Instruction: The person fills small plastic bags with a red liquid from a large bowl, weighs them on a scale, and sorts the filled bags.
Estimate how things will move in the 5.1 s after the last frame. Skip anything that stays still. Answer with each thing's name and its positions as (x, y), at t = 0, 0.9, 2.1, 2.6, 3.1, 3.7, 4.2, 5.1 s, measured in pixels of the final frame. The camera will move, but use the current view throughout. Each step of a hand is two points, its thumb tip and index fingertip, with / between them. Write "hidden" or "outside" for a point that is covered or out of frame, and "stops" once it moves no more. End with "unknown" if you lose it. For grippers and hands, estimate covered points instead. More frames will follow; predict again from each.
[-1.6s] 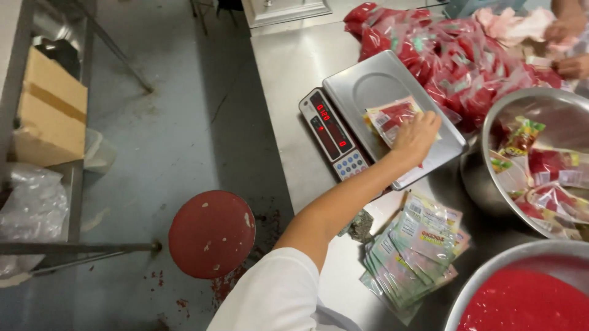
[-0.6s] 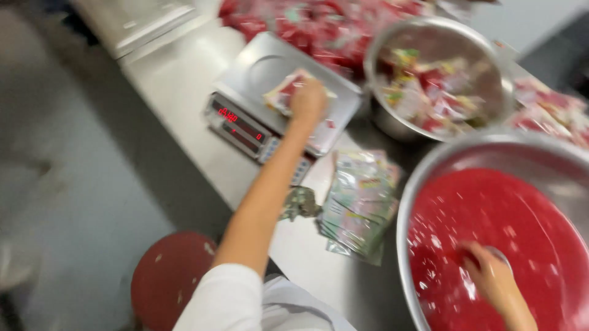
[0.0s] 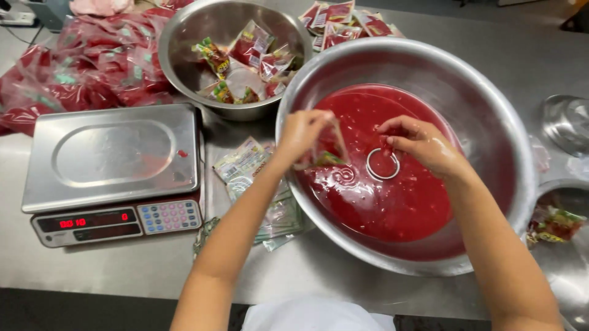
printed plastic pouch: (325, 145) (280, 126) (114, 161) (178, 136) (318, 131) (333, 137) (328, 141) (330, 155)
small metal cup: (383, 164) (383, 164) (368, 169) (360, 169) (353, 151) (349, 155) (356, 153) (361, 118)
left hand: (331, 119)/(335, 117) (262, 99)/(270, 100) (144, 145)/(133, 133) (157, 111)/(164, 106) (322, 99)/(325, 98) (337, 110)/(337, 109) (328, 119)/(332, 119) (332, 127)/(336, 136)
right hand: (390, 142)/(382, 128) (408, 175)/(398, 171) (378, 166)/(383, 167) (369, 162)/(372, 162) (366, 154)/(368, 151) (361, 159)/(362, 158) (368, 156)/(369, 155) (379, 121)/(383, 110)

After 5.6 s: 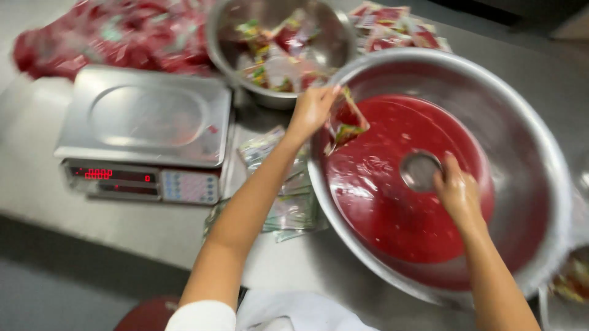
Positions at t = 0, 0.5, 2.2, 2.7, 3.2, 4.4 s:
printed plastic pouch: (345, 121) (167, 90) (169, 96) (300, 37) (315, 49) (315, 49)
printed plastic pouch: (265, 154) (265, 154) (265, 154) (265, 154) (265, 154) (284, 133)
small metal cup: (421, 171) (392, 214) stops
left hand: (336, 88)/(336, 105) (147, 58)/(158, 69) (164, 64)/(169, 74) (280, 19)/(290, 22) (301, 15)/(300, 24) (304, 147)/(310, 144)
right hand: (438, 174)/(444, 173) (405, 190)/(409, 189) unknown

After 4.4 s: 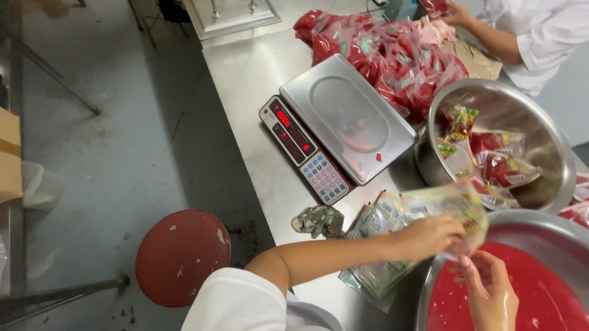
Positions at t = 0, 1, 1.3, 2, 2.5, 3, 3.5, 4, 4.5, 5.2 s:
printed plastic pouch: (444, 213) (489, 259) (492, 267) (542, 285) (522, 278) (526, 282) (527, 277) (515, 270) (500, 273) (493, 282)
left hand: (456, 239)/(463, 242) (500, 262)/(520, 271) (512, 277)/(527, 278) (538, 312)/(558, 311) (515, 282)/(541, 283) (515, 283)/(539, 283) (513, 278)/(543, 279) (507, 273)/(541, 277) (496, 274)/(519, 275) (511, 266)/(513, 269)
right hand: (463, 258)/(470, 256) (506, 300)/(511, 291) (508, 301)/(509, 298) (500, 316)/(543, 307) outside outside (493, 330)/outside outside/(442, 330) outside (521, 282)/(533, 265)

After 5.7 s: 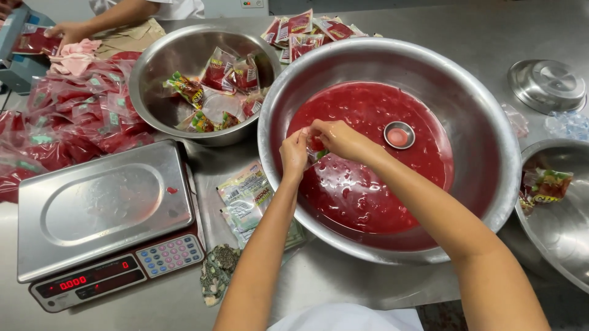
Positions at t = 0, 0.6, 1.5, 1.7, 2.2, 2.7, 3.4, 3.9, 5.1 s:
printed plastic pouch: (314, 149) (312, 142) (312, 139) (311, 140) (314, 140) (318, 141) (312, 140) (122, 187) (121, 183)
left hand: (305, 129)/(308, 128) (300, 126)/(304, 123) (295, 125)/(298, 123) (294, 126)/(299, 123) (297, 125)/(300, 123) (301, 126)/(305, 124) (294, 120)/(299, 116) (146, 186)/(140, 183) (149, 168)/(131, 170)
right hand: (323, 141)/(314, 136) (356, 162)/(349, 153) (350, 165)/(346, 161) (329, 199)/(321, 188) (330, 189)/(323, 187) (345, 156)/(340, 151) (360, 115)/(347, 111) (341, 192)/(341, 189) (338, 187)/(337, 189)

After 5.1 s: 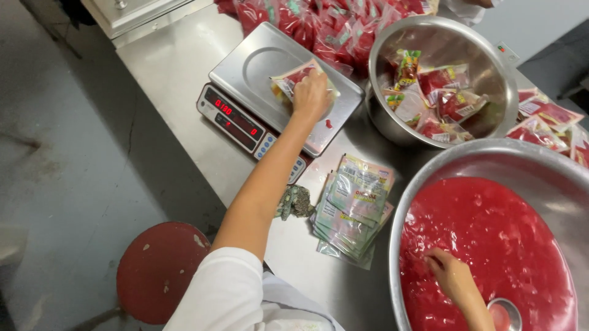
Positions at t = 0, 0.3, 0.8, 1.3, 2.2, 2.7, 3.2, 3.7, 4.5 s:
printed plastic pouch: (300, 83) (305, 78) (285, 61) (284, 86) (291, 86) (291, 86) (291, 86) (291, 80) (390, 119)
left hand: (331, 94)/(322, 83) (304, 56)/(311, 58) (284, 30)/(288, 42) (303, 95)/(296, 64) (245, 166)/(244, 157) (280, 168)/(280, 159) (313, 148)/(317, 138) (312, 97)/(309, 84) (429, 100)/(432, 95)
right hand: (429, 262)/(425, 262) (419, 286)/(423, 272) (444, 277)/(438, 276) (480, 220)/(476, 219) (332, 132)/(328, 126) (463, 182)/(458, 171) (449, 219)/(451, 202) (444, 222)/(441, 217) (492, 249)/(492, 234)

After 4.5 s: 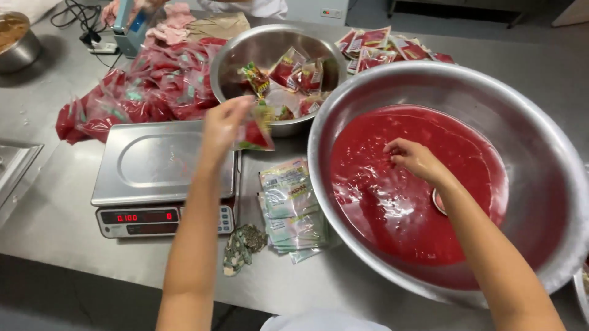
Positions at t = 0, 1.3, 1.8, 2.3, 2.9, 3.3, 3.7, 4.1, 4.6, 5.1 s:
printed plastic pouch: (252, 129) (182, 151) (180, 150) (179, 151) (185, 157) (240, 119) (305, 119) (363, 137) (356, 162) (351, 173)
small metal cup: (442, 201) (447, 197) (439, 175) (433, 157) (394, 175) (394, 174) (394, 172) (393, 170) (395, 169) (400, 142)
left hand: (251, 102)/(253, 97) (198, 138)/(205, 146) (198, 144)/(183, 131) (190, 152)/(184, 139) (179, 137)/(187, 143) (218, 97)/(220, 90) (290, 94)/(291, 103) (366, 107)/(370, 112) (364, 136)/(364, 140) (364, 143)/(364, 152)
right hand: (389, 161)/(382, 151) (463, 162)/(455, 154) unknown

